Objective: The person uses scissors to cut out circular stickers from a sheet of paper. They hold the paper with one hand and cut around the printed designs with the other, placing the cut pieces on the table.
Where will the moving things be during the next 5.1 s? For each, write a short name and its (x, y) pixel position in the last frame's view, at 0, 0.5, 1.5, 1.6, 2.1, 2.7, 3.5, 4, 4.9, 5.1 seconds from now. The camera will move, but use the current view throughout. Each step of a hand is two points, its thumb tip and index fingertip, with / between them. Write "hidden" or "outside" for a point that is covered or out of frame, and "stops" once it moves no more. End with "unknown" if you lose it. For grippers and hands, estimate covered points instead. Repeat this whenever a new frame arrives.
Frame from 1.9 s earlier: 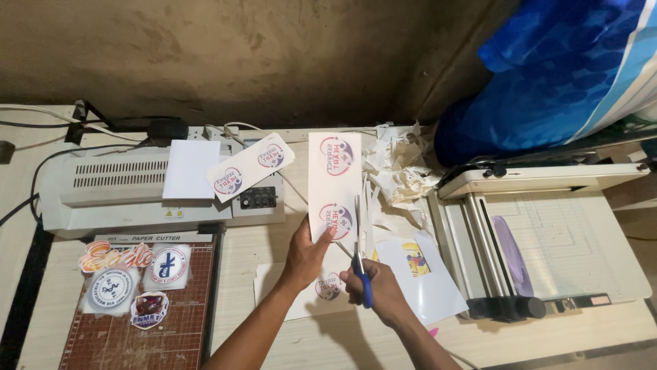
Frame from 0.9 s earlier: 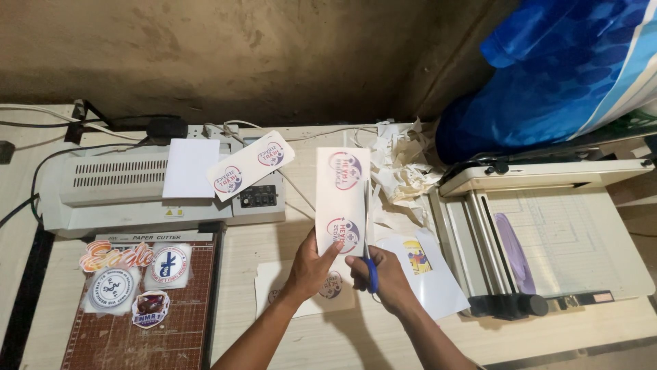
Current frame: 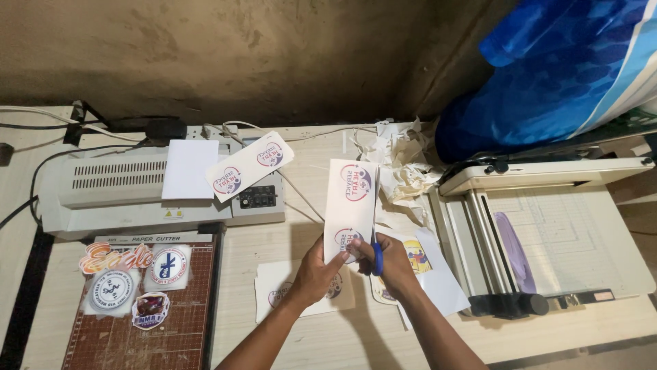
blue-handled scissors: (376, 228) (378, 224) (341, 232) (344, 234) (374, 225) (383, 209) (349, 264) (351, 261) (354, 251) (355, 250)
white sheet with two heart logos: (350, 211) (354, 215) (335, 259) (334, 255) (346, 256) (341, 216) (319, 179) (326, 176) (333, 185) (334, 187)
left hand: (347, 253)/(347, 234) (351, 254)/(351, 233) (312, 260)/(316, 256) (314, 249)/(316, 246) (311, 241)/(306, 242) (343, 276)/(343, 238) (317, 211)/(326, 208) (321, 208)/(330, 207) (327, 217)/(335, 215) (328, 220)/(336, 221)
right hand: (355, 241)/(356, 250) (359, 231)/(356, 241) (347, 247)/(353, 222) (353, 258)/(365, 250) (369, 251)/(372, 249) (358, 227)/(362, 228) (332, 288)/(336, 287) (336, 281)/(340, 286) (337, 267)/(343, 271) (336, 263)/(341, 267)

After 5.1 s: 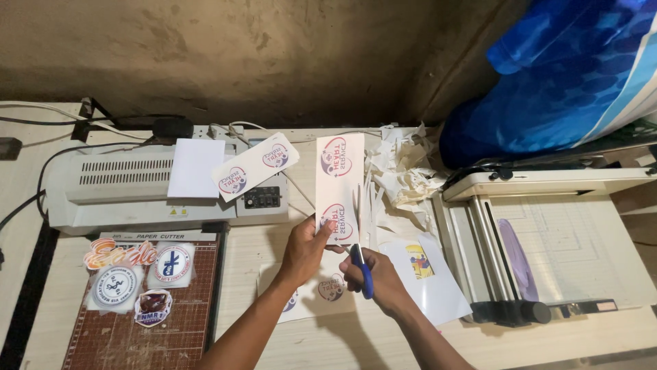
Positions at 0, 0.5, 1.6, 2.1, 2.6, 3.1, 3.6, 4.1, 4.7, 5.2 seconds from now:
blue-handled scissors: (359, 252) (360, 252) (369, 244) (380, 231) (379, 229) (371, 243) (379, 236) (361, 233) (352, 227) (359, 247)
white sheet with two heart logos: (340, 189) (339, 191) (349, 205) (358, 218) (359, 221) (345, 246) (316, 256) (311, 237) (255, 173) (253, 165)
left hand: (333, 222)/(341, 222) (334, 223)/(342, 224) (343, 238)/(347, 230) (352, 249)/(358, 240) (354, 248)/(358, 239) (338, 244)/(341, 238) (285, 241)/(286, 242) (273, 229)/(275, 231) (223, 191)/(221, 191) (264, 226)/(262, 222)
right hand: (340, 265)/(345, 269) (340, 264)/(349, 273) (347, 253)/(350, 262) (360, 243)/(356, 244) (359, 239)/(357, 246) (357, 260)/(360, 261) (365, 256)/(366, 258) (343, 248)/(343, 253) (337, 244)/(337, 248) (345, 265)/(347, 266)

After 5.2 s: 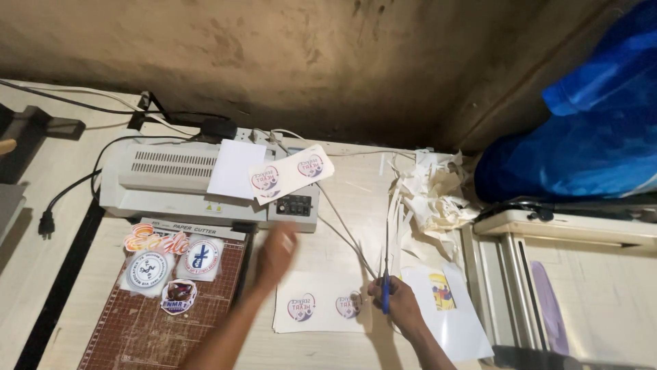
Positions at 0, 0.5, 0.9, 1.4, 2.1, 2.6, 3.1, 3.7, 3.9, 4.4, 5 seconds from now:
blue-handled scissors: (386, 270) (398, 294) (396, 299) (395, 294) (396, 283) (405, 268) (413, 254) (375, 296) (376, 294) (380, 291) (384, 287)
white sheet with two heart logos: (323, 305) (323, 305) (327, 306) (331, 275) (331, 278) (347, 272) (344, 269) (311, 238) (314, 239) (316, 237) (323, 231)
stack of printed logo sheets: (322, 307) (322, 307) (329, 312) (338, 288) (360, 309) stops
left hand: (295, 235)/(294, 231) (342, 336)/(346, 307) (339, 338)/(346, 309) (341, 298)/(349, 281) (343, 292)/(341, 296) (345, 275)/(349, 267) (366, 308)/(368, 284) (356, 248)/(353, 233) (359, 249)/(353, 231) (364, 247)/(359, 231) (369, 244)/(364, 226)
right hand: (370, 286)/(372, 287) (381, 306)/(383, 309) (380, 314)/(384, 316) (379, 310)/(385, 308) (381, 291)/(380, 300) (385, 286)/(382, 284) (388, 273)/(386, 267) (359, 319)/(362, 316) (358, 317)/(362, 317) (361, 312)/(365, 313) (364, 305)/(370, 313)

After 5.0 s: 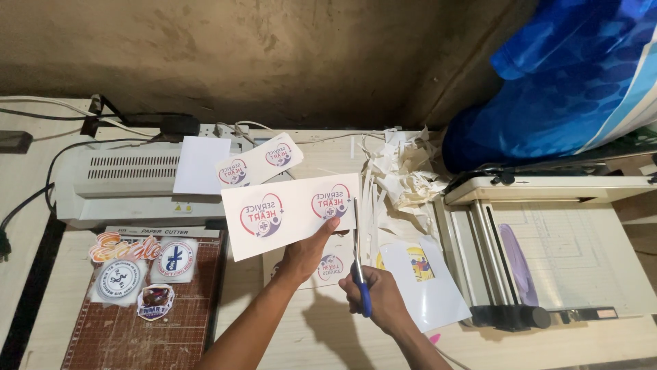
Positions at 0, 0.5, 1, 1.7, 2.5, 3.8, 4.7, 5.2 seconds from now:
blue-handled scissors: (358, 261) (370, 253) (377, 248) (394, 200) (402, 210) (353, 261) (357, 259) (369, 250)
white sheet with two heart logos: (292, 213) (315, 219) (334, 209) (353, 260) (343, 256) (299, 213) (303, 210) (322, 218)
left hand: (337, 219)/(332, 204) (354, 230)/(351, 219) (363, 224)/(362, 216) (343, 297)/(349, 277) (319, 278)/(326, 262) (336, 217)/(332, 206) (341, 215)/(337, 205) (358, 230)/(354, 218)
right hand: (340, 281)/(347, 288) (353, 266)/(358, 271) (363, 256)/(366, 267) (374, 222)/(378, 211) (380, 232)/(384, 228) (337, 283)/(342, 285) (340, 277)/(348, 285) (352, 265)/(357, 272)

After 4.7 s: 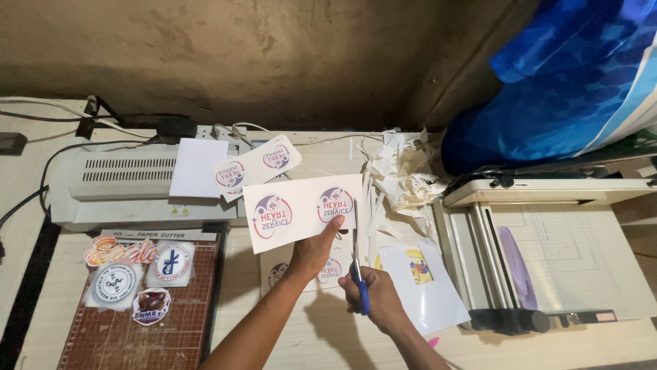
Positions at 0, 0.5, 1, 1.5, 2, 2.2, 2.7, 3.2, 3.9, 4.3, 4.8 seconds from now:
blue-handled scissors: (356, 261) (369, 252) (374, 248) (388, 237) (378, 238) (369, 245) (347, 266) (351, 264) (355, 262) (360, 253) (361, 253)
white sheet with two heart logos: (303, 212) (322, 219) (335, 213) (330, 222) (337, 221) (325, 210) (319, 181) (326, 180) (336, 183) (341, 191) (340, 192)
left hand: (341, 217)/(337, 206) (358, 231)/(353, 219) (363, 227)/(361, 218) (344, 246)/(351, 233) (341, 258)/(342, 245) (327, 245)/(327, 233) (323, 220)/(324, 213) (327, 220)/(331, 210) (332, 222)/(333, 209) (339, 231)/(342, 222) (339, 232)/(342, 222)
right hand: (339, 279)/(347, 287) (352, 267)/(357, 274) (359, 258)/(365, 271) (371, 248)/(366, 256) (358, 253)/(361, 255) (352, 258)/(354, 257) (332, 289)/(337, 292) (335, 286)/(340, 290) (338, 281)/(345, 289) (343, 269)/(347, 274) (343, 267)/(350, 278)

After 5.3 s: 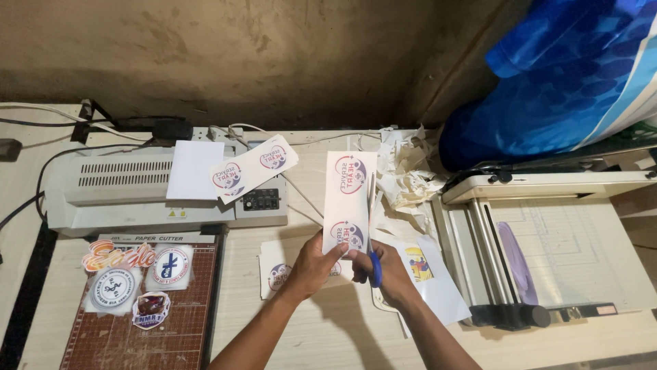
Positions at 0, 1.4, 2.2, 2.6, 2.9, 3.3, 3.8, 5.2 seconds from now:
blue-handled scissors: (371, 241) (377, 229) (382, 225) (345, 245) (391, 215) (370, 245) (350, 265) (358, 251)
white sheet with two heart logos: (348, 203) (357, 219) (338, 243) (325, 254) (347, 226) (322, 193) (321, 179) (335, 185)
left hand: (345, 245)/(349, 235) (357, 253)/(359, 238) (324, 260)/(328, 246) (314, 263)/(317, 258) (321, 249)/(331, 235) (327, 233)/(324, 223) (327, 219)/(326, 208) (338, 227)/(340, 220)
right hand: (350, 251)/(353, 261) (358, 239)/(356, 248) (363, 241)/(378, 241) (367, 260)/(365, 248) (364, 236)/(370, 238) (352, 256)/(354, 259) (334, 286)/(340, 290) (340, 266)/(346, 271)

